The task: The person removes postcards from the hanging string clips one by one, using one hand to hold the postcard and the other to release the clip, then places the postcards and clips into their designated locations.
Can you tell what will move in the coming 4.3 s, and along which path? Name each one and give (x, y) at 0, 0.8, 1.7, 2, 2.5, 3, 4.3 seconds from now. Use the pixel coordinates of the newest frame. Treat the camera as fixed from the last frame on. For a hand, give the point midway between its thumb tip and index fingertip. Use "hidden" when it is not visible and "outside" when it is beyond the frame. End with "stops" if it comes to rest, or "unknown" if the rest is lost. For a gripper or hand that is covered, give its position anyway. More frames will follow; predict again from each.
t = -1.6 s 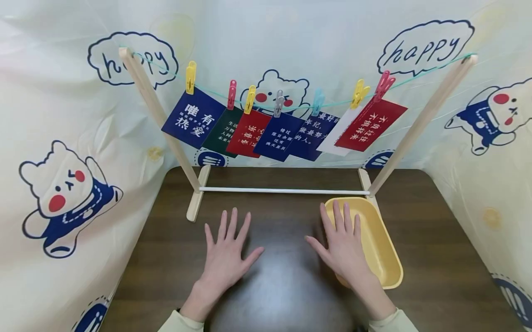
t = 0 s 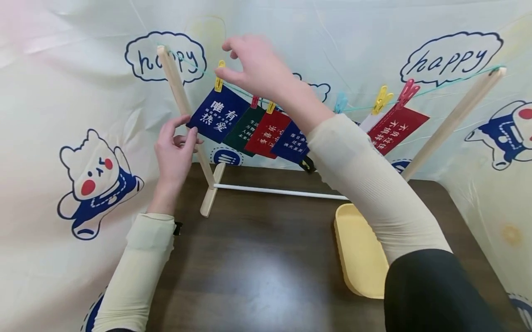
navy postcard with four large characters: (218, 113) (217, 120) (213, 118) (208, 118) (201, 121) (216, 135) (283, 233)
yellow clothespin: (219, 77) (219, 83) (216, 78) (219, 68) (221, 57) (252, 56) (339, 183)
left hand: (185, 122) (186, 119) (176, 121) (172, 126) (167, 134) (178, 150) (255, 232)
right hand: (212, 60) (208, 69) (207, 62) (210, 53) (215, 40) (244, 46) (332, 185)

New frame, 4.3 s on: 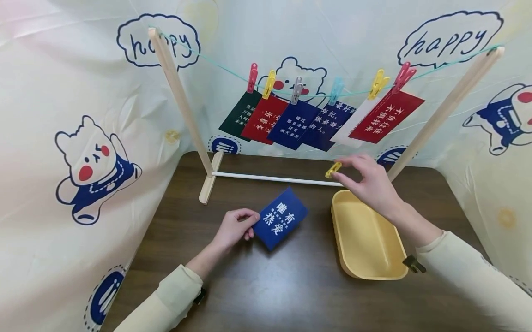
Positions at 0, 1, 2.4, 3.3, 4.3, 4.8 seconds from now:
navy postcard with four large characters: (279, 219) (279, 244) (276, 252) stops
yellow clothespin: (333, 170) (355, 216) (359, 243) stops
left hand: (252, 218) (252, 243) (251, 266) (232, 194) (215, 123) (218, 121)
right hand: (327, 171) (343, 214) (347, 233) (315, 207) (246, 71) (242, 67)

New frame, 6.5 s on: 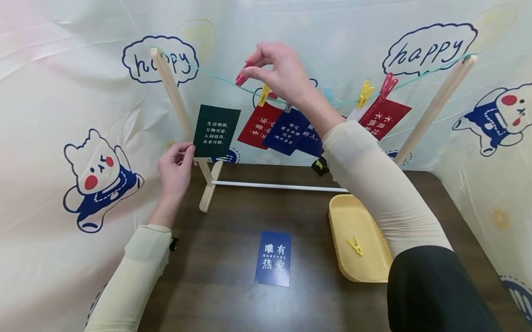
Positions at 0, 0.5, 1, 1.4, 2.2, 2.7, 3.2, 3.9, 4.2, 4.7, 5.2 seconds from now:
dark green postcard: (216, 132) (223, 144) (247, 175) (265, 205) (276, 249) (275, 255) stops
red clothespin: (244, 76) (254, 81) (274, 128) (292, 154) (331, 198) (347, 226) (352, 248) (346, 249) stops
left hand: (186, 145) (201, 165) (223, 192) (240, 217) (251, 256) (251, 266) (252, 268) (252, 268) (251, 266) (244, 218) (236, 161)
right hand: (238, 67) (249, 78) (272, 127) (289, 156) (326, 197) (339, 226) (343, 247) (339, 240) (337, 231) (328, 194) (301, 145)

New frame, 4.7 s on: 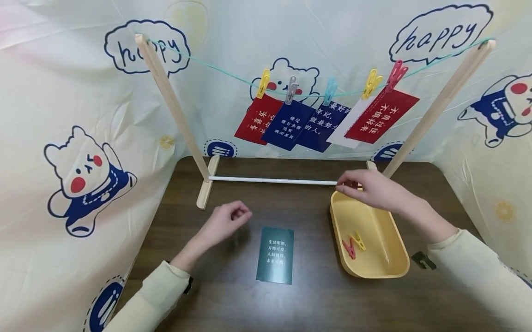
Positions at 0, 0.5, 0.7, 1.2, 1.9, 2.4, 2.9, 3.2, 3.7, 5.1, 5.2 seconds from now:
red postcard: (258, 119) (258, 119) (258, 119) (259, 120) (260, 123) (257, 120) (254, 122) (250, 121) (235, 123) (269, 192) (271, 200)
yellow clothespin: (263, 83) (263, 83) (263, 83) (263, 83) (261, 86) (262, 84) (262, 77) (262, 71) (257, 62) (328, 160) (330, 166)
left hand: (243, 217) (233, 158) (227, 139) (234, 126) (235, 130) (230, 130) (226, 133) (221, 133) (209, 138) (242, 202) (245, 211)
right hand: (331, 191) (303, 141) (285, 115) (257, 71) (253, 78) (255, 76) (257, 68) (258, 64) (255, 55) (323, 159) (325, 165)

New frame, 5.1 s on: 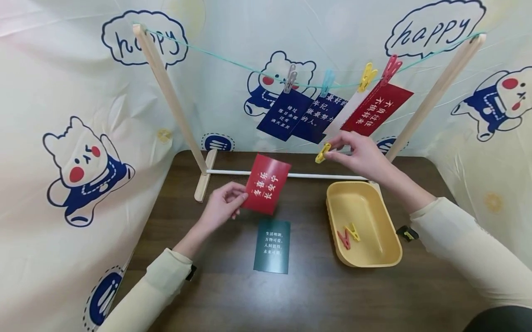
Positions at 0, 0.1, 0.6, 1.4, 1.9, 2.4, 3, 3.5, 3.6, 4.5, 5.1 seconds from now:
red postcard: (266, 184) (268, 192) (270, 222) (268, 245) (270, 246) (270, 246) (276, 249) stops
yellow clothespin: (323, 153) (325, 159) (334, 184) (347, 226) (352, 247) stops
gray clothespin: (290, 78) (290, 78) (290, 78) (290, 78) (290, 78) (290, 78) (290, 78) (290, 78) (290, 78) (302, 80) (299, 81)
left hand: (239, 194) (243, 203) (248, 232) (244, 254) (245, 257) (246, 255) (249, 212) (256, 148) (255, 136) (261, 119) (256, 119)
right hand: (319, 152) (321, 158) (329, 182) (341, 222) (352, 242) (345, 235) (329, 186) (303, 120) (298, 103) (284, 74) (284, 77)

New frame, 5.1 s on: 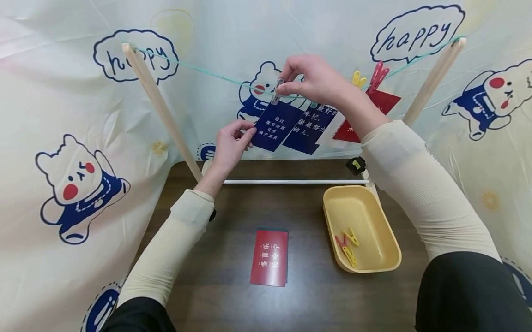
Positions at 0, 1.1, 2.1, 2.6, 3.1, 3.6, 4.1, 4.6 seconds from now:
navy postcard with small text: (276, 126) (260, 135) (266, 181) (266, 220) (265, 251) (268, 255) stops
gray clothespin: (278, 90) (279, 79) (312, 122) (327, 177) (343, 208) (360, 245) (357, 250) (357, 250)
left hand: (247, 128) (233, 140) (240, 187) (243, 222) (243, 249) (244, 256) (244, 257) (251, 223)
right hand: (272, 86) (274, 73) (310, 124) (323, 179) (336, 209) (354, 240) (352, 238) (341, 212)

